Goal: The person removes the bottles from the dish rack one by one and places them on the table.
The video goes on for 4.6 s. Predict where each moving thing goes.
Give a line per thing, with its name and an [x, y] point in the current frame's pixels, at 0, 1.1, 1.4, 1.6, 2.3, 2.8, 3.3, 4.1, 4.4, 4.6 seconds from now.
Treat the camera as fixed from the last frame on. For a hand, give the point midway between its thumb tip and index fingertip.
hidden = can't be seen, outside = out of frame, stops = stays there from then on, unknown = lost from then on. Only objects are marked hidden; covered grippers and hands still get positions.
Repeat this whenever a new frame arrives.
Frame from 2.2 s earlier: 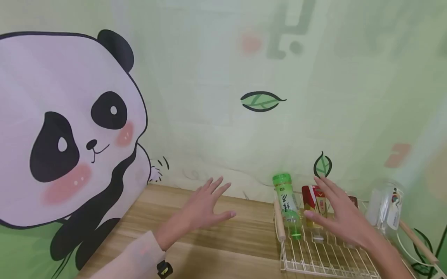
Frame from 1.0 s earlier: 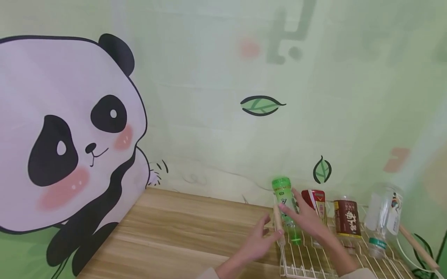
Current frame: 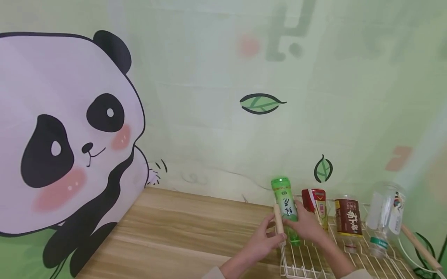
green tea bottle: [286, 207] [289, 204] [283, 199] [278, 206] [270, 217] [266, 218] [262, 218] [236, 211] [217, 201] [205, 189]
left hand: [274, 217] [266, 213] [266, 197] [264, 196] [256, 208] [254, 211] [253, 211] [228, 205] [211, 197] [200, 188]
right hand: [280, 203] [283, 205] [279, 201] [275, 203] [265, 212] [262, 213] [258, 212] [270, 203] [286, 196] [296, 190]

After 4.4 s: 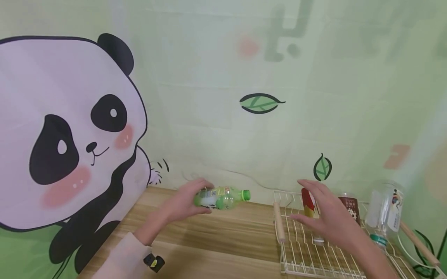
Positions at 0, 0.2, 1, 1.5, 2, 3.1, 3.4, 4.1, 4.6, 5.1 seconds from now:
green tea bottle: [218, 198] [206, 187] [164, 175] [153, 187] stops
red and gold label bottle: [310, 208] [310, 208] [310, 208] [310, 208] [314, 210] [314, 211] [314, 210] [316, 210] [316, 198] [300, 194]
left hand: [211, 195] [201, 187] [166, 173] [156, 184] [154, 186] [153, 188] [155, 189] [150, 180] [155, 166] [190, 167]
right hand: [285, 193] [295, 188] [306, 185] [307, 193] [309, 200] [305, 210] [306, 210] [308, 209] [311, 199] [296, 197]

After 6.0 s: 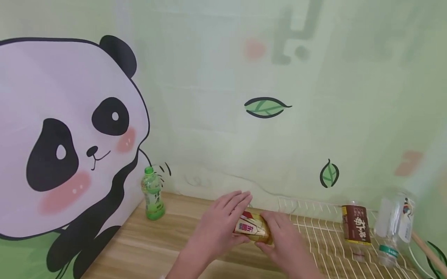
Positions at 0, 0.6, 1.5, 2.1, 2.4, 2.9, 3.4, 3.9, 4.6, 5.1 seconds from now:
red and gold label bottle: [257, 227] [260, 227] [257, 224] [258, 226] [257, 227] [233, 207] [220, 195] [194, 186] [176, 195] [176, 199]
left hand: [247, 212] [249, 219] [247, 217] [248, 218] [247, 219] [226, 201] [216, 193] [195, 183] [176, 191] [176, 194]
right hand: [253, 222] [253, 221] [252, 219] [253, 220] [253, 220] [268, 210] [288, 204] [318, 196] [345, 201] [349, 206]

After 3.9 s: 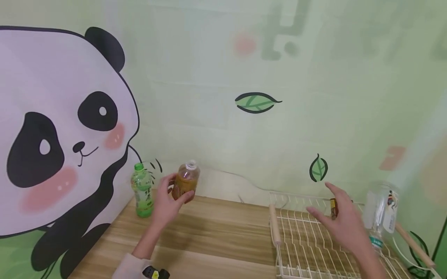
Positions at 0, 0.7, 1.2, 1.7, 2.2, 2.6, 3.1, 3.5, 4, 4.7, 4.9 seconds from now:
red and gold label bottle: [185, 182] [167, 191] [167, 196] stops
dark brown label bottle: [335, 208] [335, 208] [335, 208] [343, 217] [339, 215] [335, 212] [334, 211] [336, 212] [334, 211] [302, 200] [286, 204]
left hand: [186, 179] [167, 188] [167, 191] [168, 194] [169, 194] [168, 195] [169, 196] [167, 201] [178, 208] [233, 202] [245, 201]
right hand: [307, 190] [333, 195] [337, 199] [334, 210] [331, 216] [330, 215] [331, 217] [331, 217] [329, 212] [296, 202] [283, 205]

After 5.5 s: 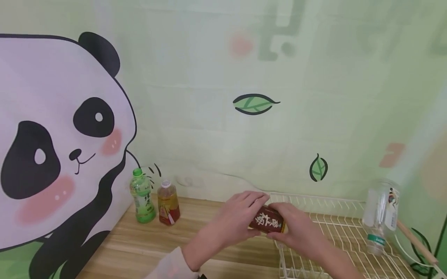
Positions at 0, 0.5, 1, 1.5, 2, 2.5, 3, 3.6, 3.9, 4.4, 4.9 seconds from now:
dark brown label bottle: [267, 220] [262, 222] [261, 221] [246, 209] [214, 197] [201, 201] [194, 204] [193, 208] stops
left hand: [260, 208] [253, 212] [252, 211] [238, 200] [213, 193] [201, 195] [193, 198] [192, 202] stops
right hand: [261, 215] [257, 215] [256, 213] [271, 203] [304, 194] [335, 194] [359, 195] [373, 210] [375, 215] [371, 217] [370, 218]

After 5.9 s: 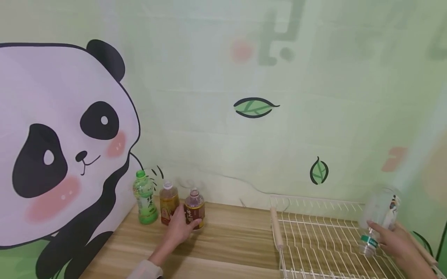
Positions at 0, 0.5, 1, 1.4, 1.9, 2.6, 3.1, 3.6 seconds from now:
clear water bottle: [379, 218] [377, 216] [357, 205] [329, 196] [294, 206] [274, 223] [270, 222] [264, 214]
left hand: [194, 205] [194, 199] [197, 188] [211, 181] [250, 196] [261, 215] [259, 214] [254, 206]
right hand: [362, 216] [360, 215] [346, 207] [325, 201] [300, 204] [277, 215] [274, 214] [271, 209]

